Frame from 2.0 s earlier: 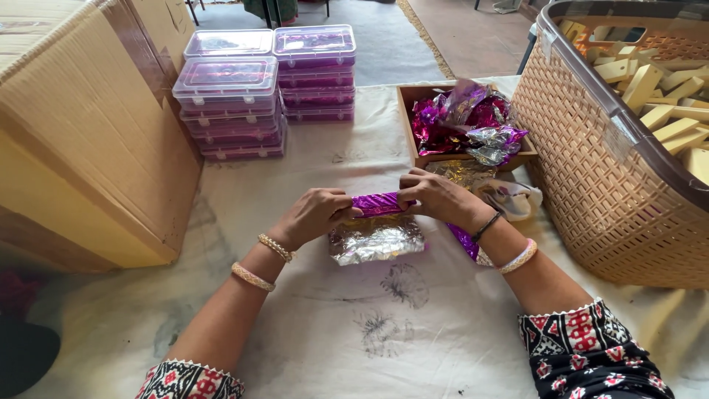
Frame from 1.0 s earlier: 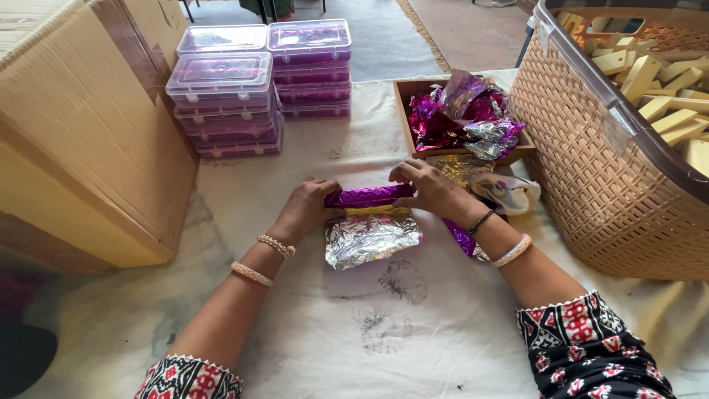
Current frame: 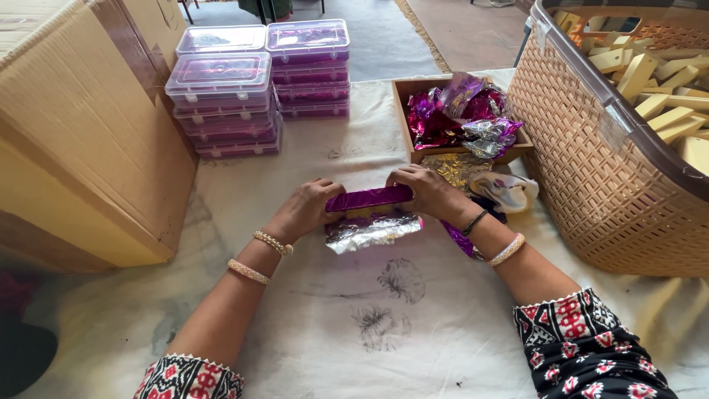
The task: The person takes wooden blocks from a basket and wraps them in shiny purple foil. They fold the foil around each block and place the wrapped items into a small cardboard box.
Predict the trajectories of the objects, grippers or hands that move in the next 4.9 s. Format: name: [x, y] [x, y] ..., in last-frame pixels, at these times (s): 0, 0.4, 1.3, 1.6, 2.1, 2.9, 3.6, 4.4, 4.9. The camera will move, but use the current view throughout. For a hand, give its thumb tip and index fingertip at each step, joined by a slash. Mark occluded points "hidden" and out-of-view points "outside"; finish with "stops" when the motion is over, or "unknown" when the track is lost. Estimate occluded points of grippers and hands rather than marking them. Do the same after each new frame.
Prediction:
purple and silver foil sheet: [371, 218] [369, 210] [368, 199] [370, 196] [369, 196] [374, 226] [370, 210] [374, 221] [373, 225]
left hand: [342, 216]/[342, 195] [344, 214]/[342, 195] [341, 207]/[343, 194] [341, 211]/[343, 193] [345, 211]/[344, 188] [350, 209]/[344, 192] [339, 182]/[337, 179] [341, 190]/[349, 177] [342, 192]/[348, 175]
right hand: [401, 204]/[391, 185] [397, 198]/[390, 181] [393, 180]/[396, 173] [414, 183]/[400, 177] [393, 181]/[396, 175] [399, 212]/[404, 203] [380, 206]/[373, 181] [388, 218]/[377, 190] [391, 224]/[379, 193]

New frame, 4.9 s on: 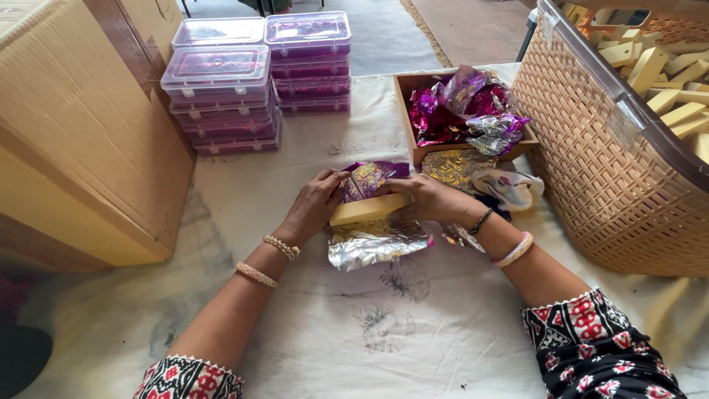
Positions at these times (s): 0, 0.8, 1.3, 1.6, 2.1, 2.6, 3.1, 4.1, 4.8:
purple and silver foil sheet: [374, 223] [374, 213] [373, 195] [374, 196] [371, 199] [370, 198] [370, 210] [370, 222] [372, 228]
left hand: [343, 189]/[349, 172] [363, 218]/[354, 173] [347, 223]/[359, 170] [340, 226]/[360, 172] [342, 220]/[358, 170] [340, 218]/[359, 171] [339, 213]/[350, 168] [345, 222]/[340, 211] [359, 220]/[352, 199]
right hand: [393, 223]/[380, 191] [403, 214]/[394, 184] [405, 202]/[406, 180] [407, 209]/[397, 182] [405, 209]/[394, 186] [408, 189]/[405, 155] [402, 208]/[386, 191] [397, 215]/[389, 212] [404, 218]/[401, 209]

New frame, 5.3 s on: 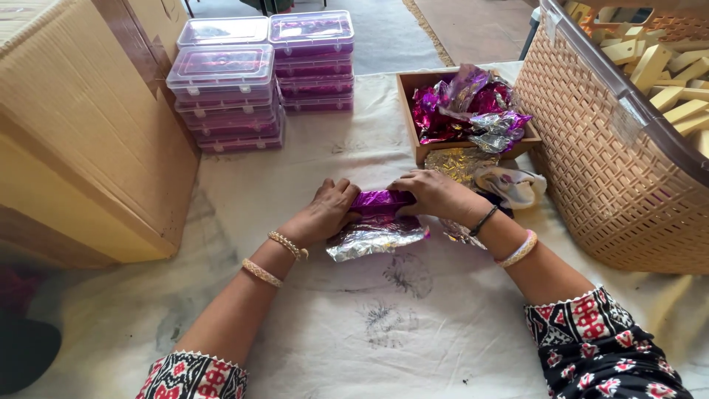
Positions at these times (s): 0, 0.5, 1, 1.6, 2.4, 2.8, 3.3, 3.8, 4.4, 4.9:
purple and silver foil sheet: [376, 224] [375, 219] [374, 222] [372, 225] [367, 205] [369, 205] [373, 198] stops
left hand: [359, 216]/[355, 197] [344, 218]/[358, 191] [339, 221]/[348, 197] [335, 224]/[349, 200] [336, 220]/[346, 202] [344, 236]/[341, 202] [341, 206]/[335, 199] [343, 193]/[335, 185] [338, 189]/[332, 177] [337, 187]/[343, 184]
right hand: [399, 214]/[391, 187] [406, 215]/[391, 184] [405, 216]/[395, 192] [410, 218]/[403, 203] [405, 207]/[410, 201] [406, 197]/[412, 194] [405, 191]/[413, 193] [399, 187]/[409, 176] [401, 185]/[410, 170] [405, 185]/[399, 186]

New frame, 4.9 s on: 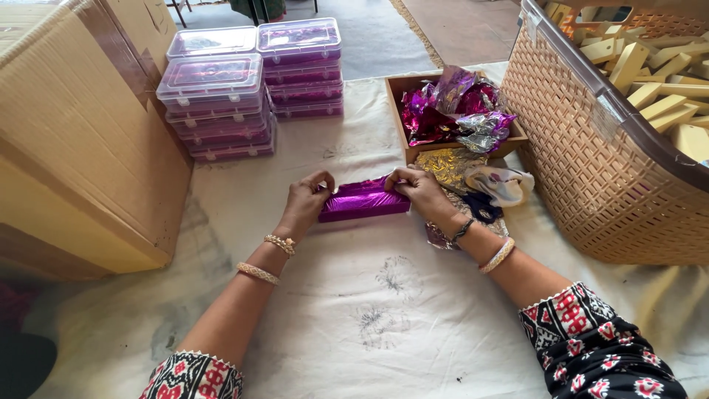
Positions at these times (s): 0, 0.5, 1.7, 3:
wooden block: [364, 205] [364, 208] [365, 199] [265, 175]
purple and silver foil sheet: [364, 199] [364, 207] [365, 199] [265, 175]
left hand: [328, 191]/[333, 188] [323, 193]/[330, 186] [344, 212]/[343, 193] [252, 178]/[240, 170]
right hand: [395, 187]/[389, 188] [398, 192]/[398, 195] [394, 211]/[392, 197] [392, 187]/[391, 180]

